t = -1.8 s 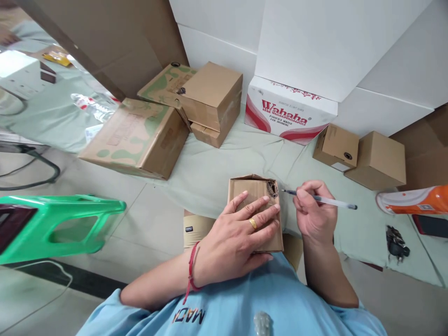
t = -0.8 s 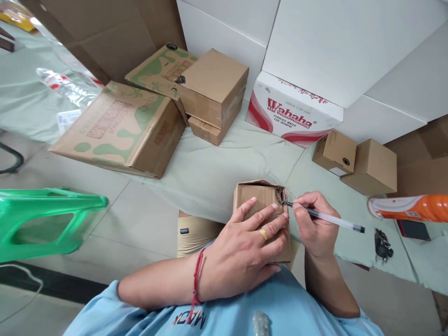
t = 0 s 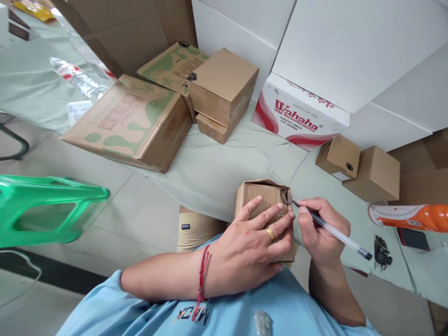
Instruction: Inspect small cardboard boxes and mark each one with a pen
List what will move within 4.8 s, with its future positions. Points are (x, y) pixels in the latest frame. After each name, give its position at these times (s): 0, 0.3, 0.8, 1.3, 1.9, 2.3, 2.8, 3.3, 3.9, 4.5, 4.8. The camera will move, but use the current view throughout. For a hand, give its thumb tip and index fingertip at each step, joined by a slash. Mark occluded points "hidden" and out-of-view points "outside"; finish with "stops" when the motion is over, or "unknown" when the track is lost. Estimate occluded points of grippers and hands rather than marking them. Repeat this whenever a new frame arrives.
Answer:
small brown cardboard box with black corner mark: (265, 215) (264, 215) (263, 215) (266, 216) (285, 206) (312, 224) (286, 211) (274, 203) (273, 197) (283, 206) (265, 200)
black and clear pen: (332, 230) (328, 227) (318, 221) (310, 197) hidden hidden hidden hidden hidden (287, 207) (287, 207)
black smartphone: (336, 236) (336, 236) (336, 236) (336, 236) (320, 221) (317, 223) (321, 229) (322, 224) (318, 219) (315, 226) (316, 228)
left hand: (284, 266)/(291, 240) (284, 265)/(290, 240) (286, 266)/(290, 241) (288, 263)/(290, 236) (301, 243)/(302, 219) (299, 252)/(296, 220) (275, 239)/(285, 226) (275, 239)/(285, 225) (273, 238)/(285, 225) (252, 227)/(257, 204) (222, 194)/(235, 190)
right hand: (302, 208)/(296, 206) (301, 207)/(295, 206) (296, 199)/(291, 198) (305, 192)/(306, 203) (310, 221)/(333, 220) (307, 223)/(325, 226) (311, 230)/(326, 229) (294, 226)/(330, 218) (288, 223)/(327, 211) (307, 225)/(321, 226) (284, 224)/(297, 205)

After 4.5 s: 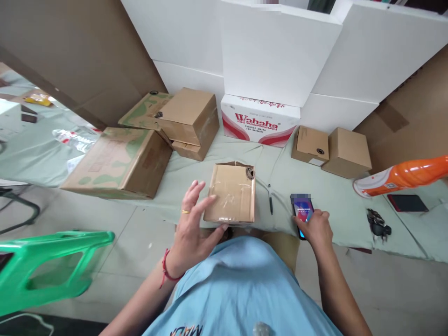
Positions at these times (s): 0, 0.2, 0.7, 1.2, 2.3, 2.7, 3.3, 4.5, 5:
small brown cardboard box with black corner mark: (231, 193) (231, 196) (297, 198) (356, 203) (347, 191) (344, 185) (348, 187) stops
black smartphone: (303, 214) (301, 215) (301, 215) (301, 215) (301, 215) (301, 215) (301, 215) (297, 212) (304, 199)
plain brown cardboard box with black corner mark: (187, 115) (187, 115) (187, 115) (187, 115) (189, 113) (190, 120) (228, 151) (235, 145) (228, 164)
left hand: (222, 221)/(216, 199) (193, 200)/(211, 196) (313, 267)/(319, 236) (323, 242)/(338, 229) (207, 131)/(192, 122) (209, 144)/(200, 133) (195, 175)/(197, 170) (240, 166)/(222, 146) unknown
right hand: (296, 215)/(311, 213) (269, 218)/(279, 198) (324, 208)/(308, 205) (402, 234)/(401, 228) (332, 192)/(348, 194) (336, 193)/(348, 186) (262, 176)/(264, 169) (296, 222)/(314, 213) (284, 203)/(290, 200)

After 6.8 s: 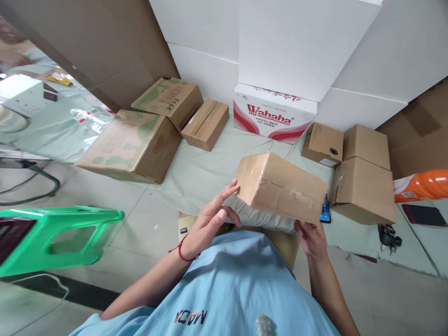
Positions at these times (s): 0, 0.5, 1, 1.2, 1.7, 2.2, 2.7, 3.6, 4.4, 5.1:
black and clear pen: (269, 198) (269, 198) (269, 198) (269, 198) (269, 198) (269, 198) (294, 187) (255, 172) (253, 167) (242, 179)
plain brown cardboard box with black corner mark: (281, 188) (258, 195) (266, 195) (258, 189) (243, 187) (246, 194) (268, 206) (261, 200) (257, 199) (254, 202)
left hand: (225, 209)/(238, 187) (207, 201)/(214, 172) (254, 230)/(258, 189) (232, 196)/(231, 179) (204, 186)/(209, 189) unknown
right hand: (301, 219)/(300, 216) (306, 219)/(307, 199) (308, 212)/(307, 200) (297, 211)/(295, 200) (265, 241)/(269, 211) (283, 218)/(283, 201) (298, 212)/(299, 213) (251, 174)/(250, 172) (253, 171)/(253, 173) (248, 179)/(246, 177)

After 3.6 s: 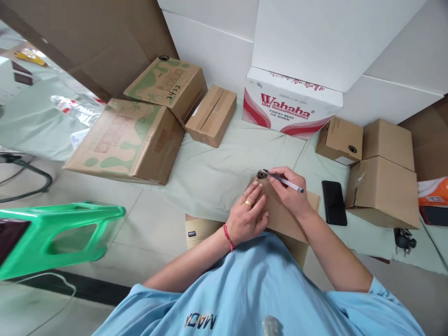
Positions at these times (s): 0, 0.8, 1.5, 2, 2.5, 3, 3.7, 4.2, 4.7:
black and clear pen: (286, 182) (286, 177) (272, 189) (274, 184) (283, 181) (277, 186) (316, 193) (318, 211) (318, 211)
left hand: (265, 213)/(270, 196) (266, 213)/(271, 195) (265, 213)/(272, 194) (266, 212)/(271, 195) (266, 212)/(270, 196) (266, 212)/(271, 194) (265, 210)/(272, 195) (261, 228)/(260, 199) (267, 226)/(267, 202)
right hand: (271, 178)/(269, 175) (273, 174)/(271, 176) (266, 183)/(262, 180) (267, 180)/(264, 177) (272, 178)/(270, 177) (267, 182)/(263, 180) (316, 186)/(322, 200) (325, 208)/(339, 201) (320, 209)/(339, 212)

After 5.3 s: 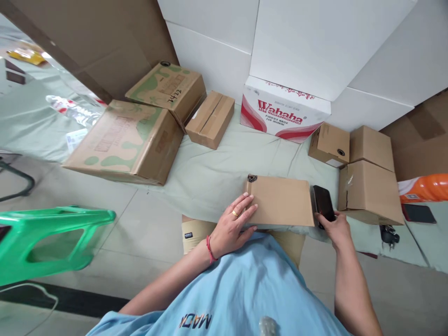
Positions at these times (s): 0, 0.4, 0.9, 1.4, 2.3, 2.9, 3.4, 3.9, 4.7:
black smartphone: (323, 205) (306, 200) (259, 192) (312, 192) (326, 208) stops
plain brown cardboard box with black corner mark: (279, 201) (273, 199) (288, 200) (271, 199) (271, 202) (268, 200) (265, 198) (351, 155) (348, 140)
left hand: (254, 225)/(260, 206) (255, 221)/(261, 205) (252, 223)/(262, 209) (252, 221)/(255, 212) (244, 214)/(235, 199) (243, 209)/(242, 205) (245, 218)/(242, 199) (237, 206)/(237, 203) (222, 139)/(202, 125)
right hand: (315, 212)/(330, 210) (294, 215)/(314, 194) (247, 209)/(271, 184) (287, 207)/(322, 188) (317, 208)/(327, 200) (289, 234)/(296, 189) (290, 226)/(283, 189) (347, 182)/(380, 171) (295, 217)/(294, 211)

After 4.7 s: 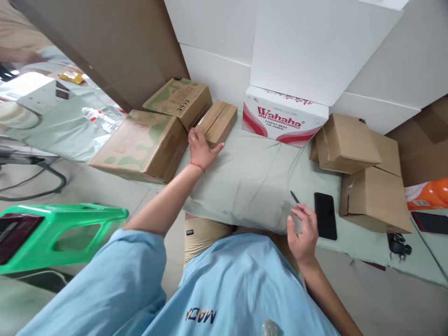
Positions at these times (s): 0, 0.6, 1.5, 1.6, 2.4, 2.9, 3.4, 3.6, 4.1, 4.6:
narrow taped cardboard box: (217, 124) (232, 148) (253, 181) (254, 181) (269, 199) (281, 195) (276, 202) (274, 201) (285, 205) (271, 204)
left hand: (223, 143)/(206, 131) (238, 203)/(228, 190) (243, 193)/(242, 192) (252, 193)/(239, 180) (247, 199)/(258, 202) (270, 217)/(264, 195) unknown
right hand: (290, 218)/(290, 212) (286, 205)/(284, 204) (271, 214)/(269, 208) (270, 212)/(269, 203) (294, 229)/(282, 209) (297, 223)/(292, 204) (292, 235)/(286, 213) (288, 240)/(282, 220) (298, 226)/(297, 205) (285, 230)/(287, 207)

